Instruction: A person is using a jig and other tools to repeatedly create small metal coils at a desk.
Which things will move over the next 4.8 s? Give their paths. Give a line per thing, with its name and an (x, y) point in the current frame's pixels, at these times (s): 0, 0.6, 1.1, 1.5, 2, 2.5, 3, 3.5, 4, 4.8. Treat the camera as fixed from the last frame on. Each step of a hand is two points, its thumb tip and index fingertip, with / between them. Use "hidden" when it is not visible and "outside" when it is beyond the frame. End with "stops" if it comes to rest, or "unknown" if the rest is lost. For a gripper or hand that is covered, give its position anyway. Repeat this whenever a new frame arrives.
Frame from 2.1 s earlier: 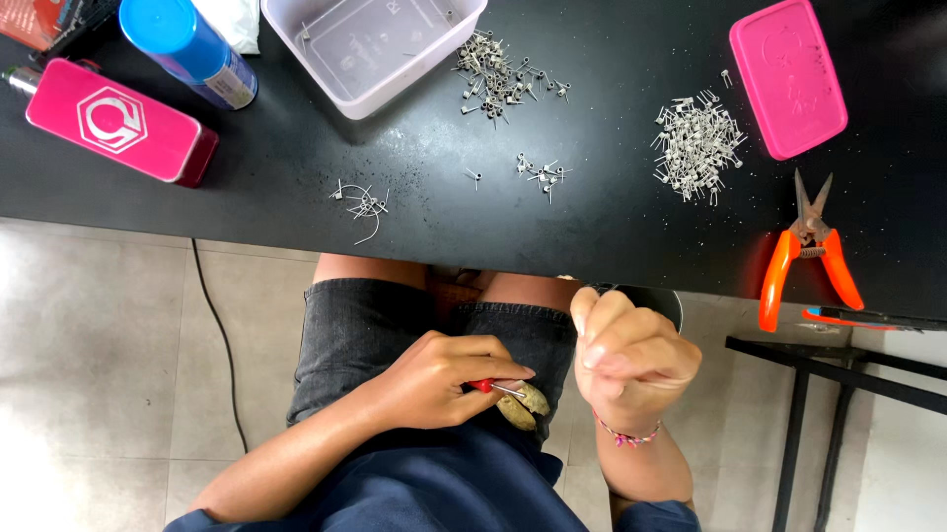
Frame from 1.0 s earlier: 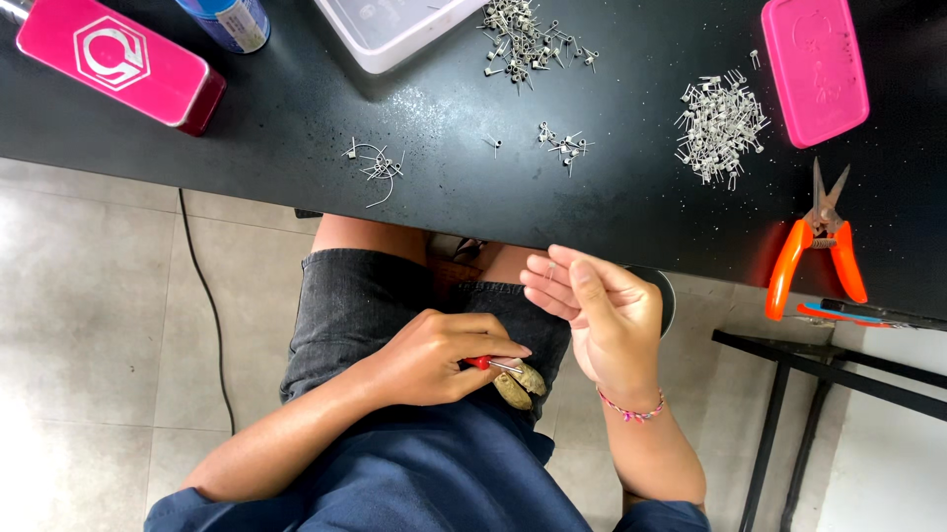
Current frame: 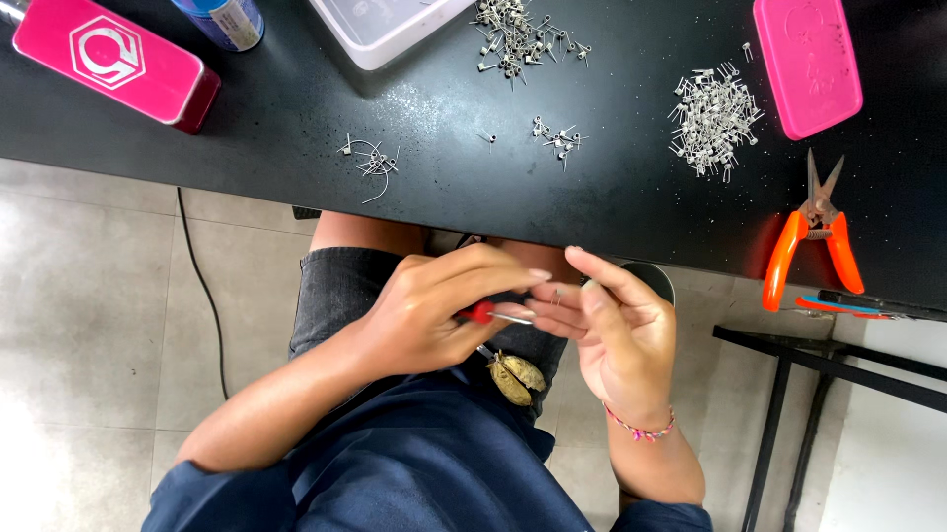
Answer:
red-handled coil jig rod: (484, 312) (494, 318) (509, 343) (557, 298) (569, 277) (568, 274) (572, 271) (520, 240) (506, 209) (458, 300)
orange-handled snips: (818, 225) (818, 225) (820, 221) (689, 344) (613, 327) (608, 327) (619, 324) (721, 280) (784, 210) (781, 203)
small wire coil with parallel legs: (556, 297) (556, 326) (582, 337) (632, 292) (643, 265) (635, 271) hidden hidden hidden (510, 198)
left hand: (523, 308)/(538, 283) (549, 319)/(559, 319) (575, 326)/(576, 331) (607, 276)/(627, 284) (592, 246)/(636, 257) (576, 249)/(630, 263) (595, 242)/(636, 255) (541, 223)/(555, 224) (522, 188)/(500, 198) (498, 275)/(504, 271)
right hand: (590, 293)/(574, 252) (675, 275)/(683, 263) (781, 222)/(855, 201) (706, 362)/(726, 306) (613, 366)/(643, 311) (606, 368)/(636, 310) (620, 357)/(651, 296) (695, 295)/(784, 255) (754, 211)/(836, 171) (518, 203)/(518, 176)

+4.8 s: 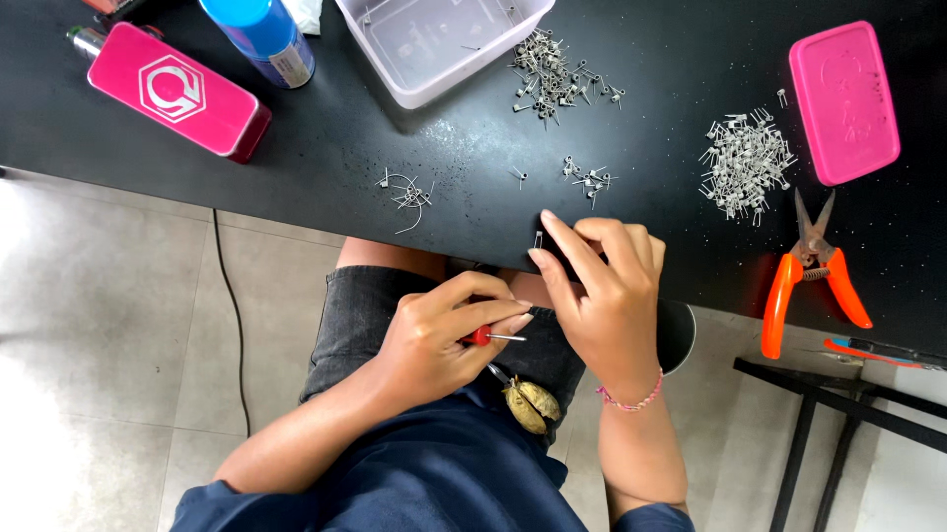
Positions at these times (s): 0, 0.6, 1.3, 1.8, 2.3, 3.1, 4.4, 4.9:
red-handled coil jig rod: (481, 335) (517, 405) (544, 481) (540, 494) (528, 485) (523, 463) (482, 391) (498, 367)
small wire coil with parallel legs: (537, 238) (587, 388) (594, 431) hidden hidden hidden hidden (581, 247)
left hand: (521, 313)/(528, 310) (564, 382)/(580, 373) (558, 435)/(598, 422) (557, 454)/(597, 441) (554, 458)/(595, 447) (573, 449)/(598, 445) (554, 386)/(556, 370) (551, 354)/(549, 337)
right hand: (544, 243)/(546, 217) (591, 401)/(602, 391) (598, 451)/(604, 440) (590, 458)/(601, 463) (589, 467)/(606, 476) (605, 466)/(612, 468) (617, 310)/(611, 316) (596, 241)/(584, 240)

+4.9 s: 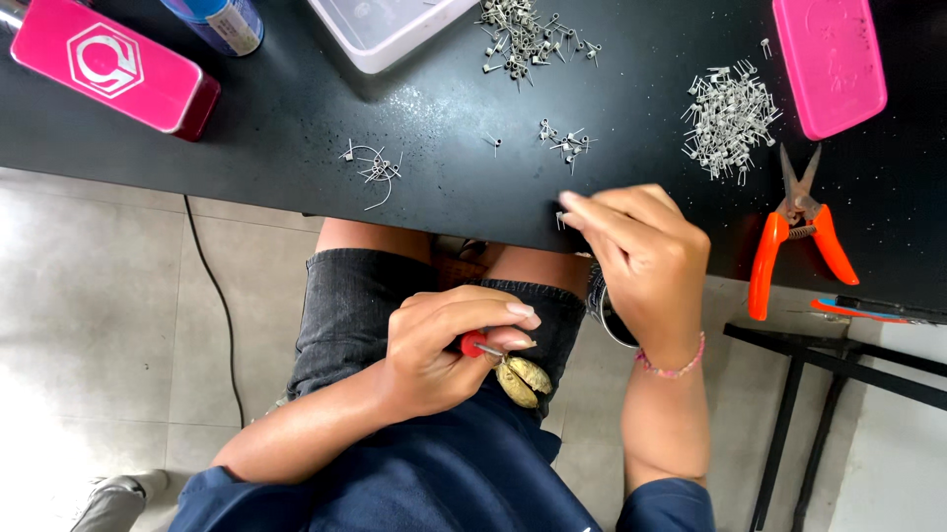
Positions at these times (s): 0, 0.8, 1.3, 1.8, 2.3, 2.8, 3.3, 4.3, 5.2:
red-handled coil jig rod: (475, 344) (495, 352) (501, 350) (503, 352) (483, 317) (512, 334) (517, 355) (517, 359) (502, 286)
small wire coil with parallel legs: (559, 220) (559, 220) (559, 220) (559, 220) (561, 287) (563, 361) (557, 411) (570, 420) hidden
left hand: (529, 328)/(526, 311) (543, 341)/(546, 327) (544, 343)/(550, 334) (542, 346)/(552, 341) (534, 324)/(541, 302) (553, 363)/(560, 349) (557, 395)/(561, 398) (559, 410)/(568, 403) (554, 280)/(594, 252)
right hand: (574, 209)/(561, 209) (570, 251)/(565, 232) (575, 249)/(569, 236) (580, 223)/(574, 208) (556, 307)/(549, 302) (561, 368)/(599, 371) (563, 413)/(589, 399) (565, 462)/(598, 410) (673, 251)/(665, 242)

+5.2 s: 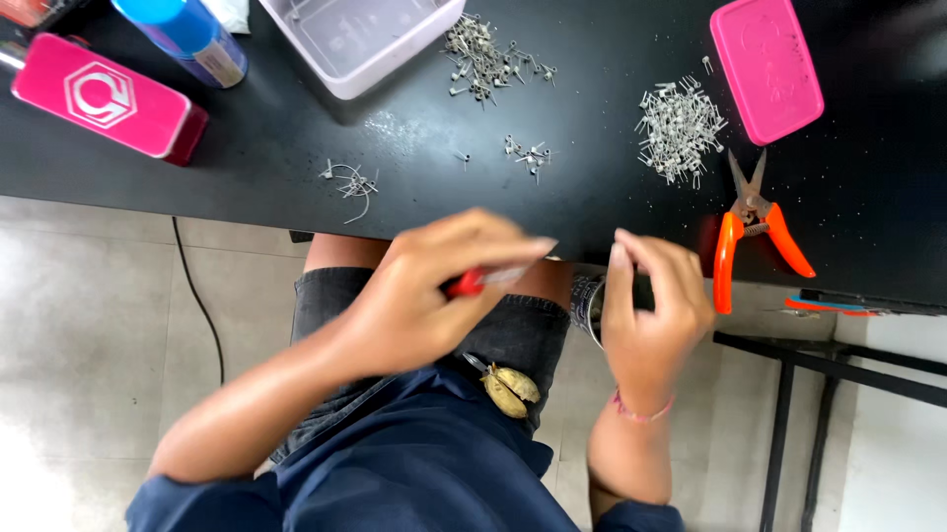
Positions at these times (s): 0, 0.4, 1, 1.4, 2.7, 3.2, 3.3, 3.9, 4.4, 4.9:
red-handled coil jig rod: (469, 282) (424, 326) (428, 325) (437, 329) (447, 333) (477, 367) (480, 377) (471, 378) (470, 328) (468, 319)
small pliers with yellowish wrapped handles: (507, 387) (507, 387) (507, 387) (507, 387) (507, 387) (507, 387) (507, 387) (507, 387) (491, 389) (564, 387)
small wire coil with splayed legs: hidden hidden hidden (549, 198) (573, 204) (544, 371) (544, 378) (533, 386) (524, 333) (532, 316)
pair of small wire coils: hidden hidden (525, 161) (524, 212) stops
left hand: (517, 275)/(550, 246) (461, 322)/(482, 306) (459, 316)/(482, 312) (466, 322)/(489, 319) (477, 325)/(501, 319) (477, 372)/(493, 366) (483, 384)/(497, 370) (507, 382)/(509, 370) (514, 325)/(522, 343) (518, 314)/(520, 324)
right hand: (631, 247)/(624, 240) (560, 170)/(550, 161) (573, 177)/(538, 159) (600, 214)/(566, 201) (572, 212)/(567, 214) (547, 377)/(542, 369) (551, 383)/(546, 375) (539, 392)/(567, 378) (481, 394)/(489, 370) (579, 397)/(585, 374)

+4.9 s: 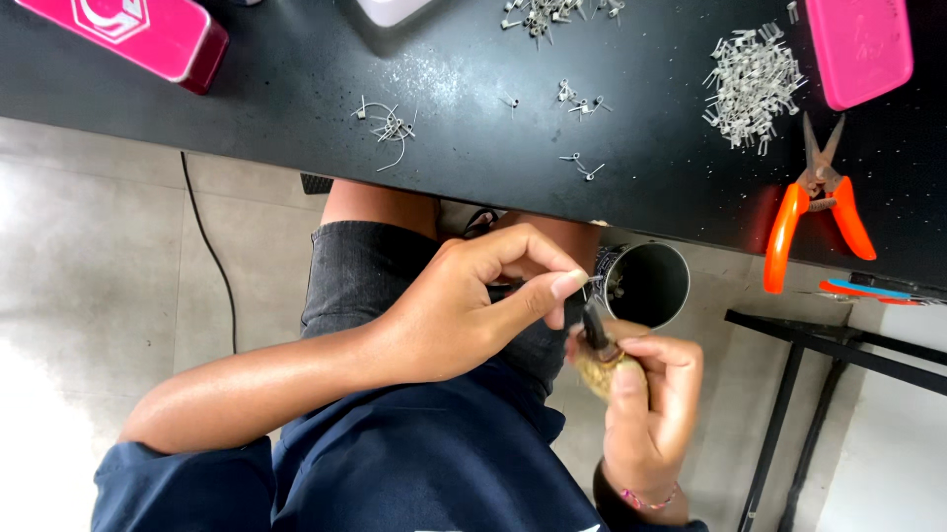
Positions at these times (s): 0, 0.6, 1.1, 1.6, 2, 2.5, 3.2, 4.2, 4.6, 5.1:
red-handled coil jig rod: (515, 281) (503, 277) (505, 279) (509, 276) (514, 291) (514, 295) (576, 277) (572, 278) (560, 308) (528, 318)
small pliers with yellowish wrapped handles: (604, 359) (583, 332) (582, 330) (570, 332) (572, 345) (571, 340) (578, 337) (584, 349) (581, 352) (586, 363)
small wire coil with splayed legs: (587, 282) (578, 272) (577, 274) (563, 275) (572, 291) (569, 293) (581, 283) (569, 284) (576, 310) (579, 307)
left hand: (573, 279)/(571, 290) (560, 278)/(567, 273) (558, 276)/(566, 263) (544, 279)/(554, 262) (549, 299)/(571, 291) (547, 297)/(567, 292) (561, 290)/(570, 266) (550, 280)/(561, 265) (544, 296)/(580, 314) (552, 327)/(579, 301)
right hand: (621, 371)/(627, 347) (596, 354)/(615, 345) (588, 354)/(611, 347) (596, 362)/(610, 351) (605, 366)/(614, 349) (597, 369)/(611, 357) (590, 365)/(617, 366) (594, 373)/(619, 374) (596, 373)/(624, 367) (604, 391)/(631, 380)

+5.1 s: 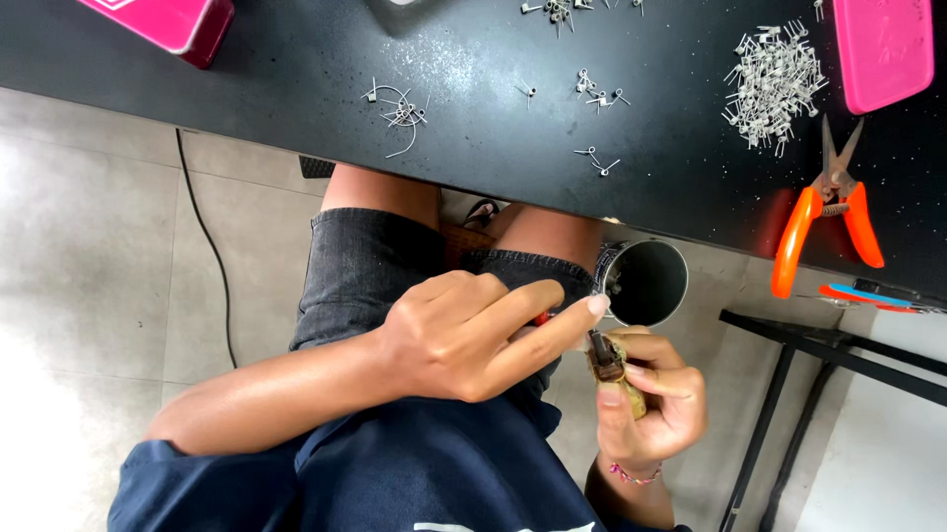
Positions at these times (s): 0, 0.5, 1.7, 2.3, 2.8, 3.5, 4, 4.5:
red-handled coil jig rod: (542, 316) (542, 304) (547, 301) (601, 291) (585, 296) (529, 297) (551, 299) (553, 341)
small pliers with yellowish wrapped handles: (611, 368) (609, 356) (609, 356) (610, 353) (609, 354) (612, 370) (614, 375) (626, 388)
small wire coil with splayed legs: (589, 306) (592, 302) (602, 299) (598, 295) (592, 297) (598, 305) (600, 310) (603, 360)
left hand: (566, 327)/(595, 301) (561, 305)/(568, 279) (566, 303)/(594, 285) (581, 307)/(584, 275) (570, 287)/(597, 296) (584, 300)/(583, 298) (572, 298)/(584, 304) (582, 364)/(596, 347)
right hand: (610, 391)/(638, 382) (605, 374)/(631, 367) (608, 372)/(633, 368) (608, 368)/(635, 365) (605, 368)/(631, 366) (616, 385)/(637, 379) (621, 388)/(640, 384) (649, 409)/(654, 388)

